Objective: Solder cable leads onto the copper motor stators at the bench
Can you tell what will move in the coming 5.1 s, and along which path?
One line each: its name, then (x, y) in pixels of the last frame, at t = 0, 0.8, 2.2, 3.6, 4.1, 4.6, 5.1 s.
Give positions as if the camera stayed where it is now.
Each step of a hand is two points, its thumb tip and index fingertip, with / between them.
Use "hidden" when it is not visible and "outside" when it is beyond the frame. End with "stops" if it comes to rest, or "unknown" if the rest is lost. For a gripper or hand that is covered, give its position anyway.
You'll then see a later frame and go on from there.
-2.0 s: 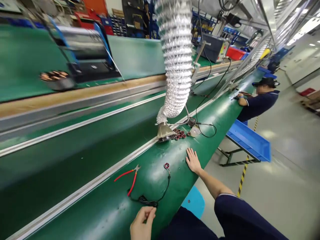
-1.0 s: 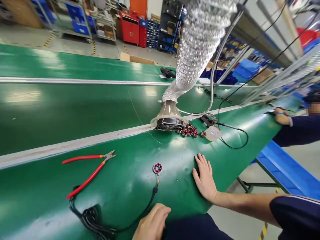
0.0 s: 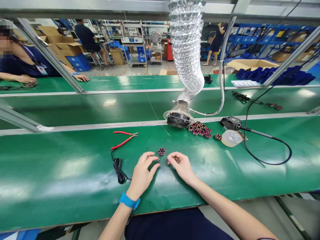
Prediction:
black cable with leads: (121, 173) (120, 173) (119, 159) (120, 171) (120, 171) (120, 171) (117, 175)
soldering iron: (255, 131) (255, 131) (255, 131) (255, 131) (267, 135) (218, 144) (166, 154)
thin solder wire: (155, 115) (155, 115) (155, 115) (157, 114) (144, 115) (139, 121) (135, 123)
left hand: (159, 165)/(160, 162) (160, 160)/(161, 162) (159, 161)/(155, 154) (173, 137)/(172, 137) (161, 151)/(163, 157) (163, 155)/(162, 157) (160, 158)/(159, 161)
right hand: (167, 158)/(168, 161) (163, 156)/(164, 157) (158, 163)/(159, 163) (258, 130)/(262, 130) (264, 131)/(265, 132) unknown

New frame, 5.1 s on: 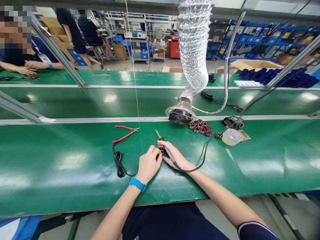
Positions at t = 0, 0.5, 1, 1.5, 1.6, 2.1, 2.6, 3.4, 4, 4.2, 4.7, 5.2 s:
black cable with leads: (119, 166) (123, 164) (122, 163) stops
soldering iron: (167, 150) (168, 151) (170, 152) (168, 152) (168, 152) (169, 150) (169, 151) (174, 151) (176, 155) (173, 156) (187, 163) (186, 163)
left hand: (160, 153)/(160, 156) (158, 158)/(156, 155) (161, 158)/(157, 163) (163, 156)/(158, 162) stops
right hand: (164, 157)/(159, 143) (161, 157)/(160, 143) (165, 157)/(161, 145) (164, 157)/(159, 148) (163, 157)/(159, 147) (163, 156)/(161, 145) (164, 156)/(161, 146) (170, 154)/(166, 145) (172, 155)/(168, 149) (170, 155)/(166, 147) (177, 158)/(172, 160) (176, 157)/(171, 159)

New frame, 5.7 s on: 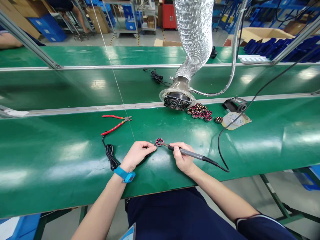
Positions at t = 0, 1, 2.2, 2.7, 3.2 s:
black cable with leads: (111, 157) (110, 157) hidden hidden (116, 121)
round copper motor stator: (159, 142) (160, 143) hidden hidden (110, 88)
soldering iron: (185, 151) (167, 141) (236, 129) (274, 110) (258, 111)
right hand: (175, 146)/(170, 146) (161, 146)/(158, 135) (232, 123)/(225, 119) (271, 104)/(258, 108) (246, 111)/(247, 109)

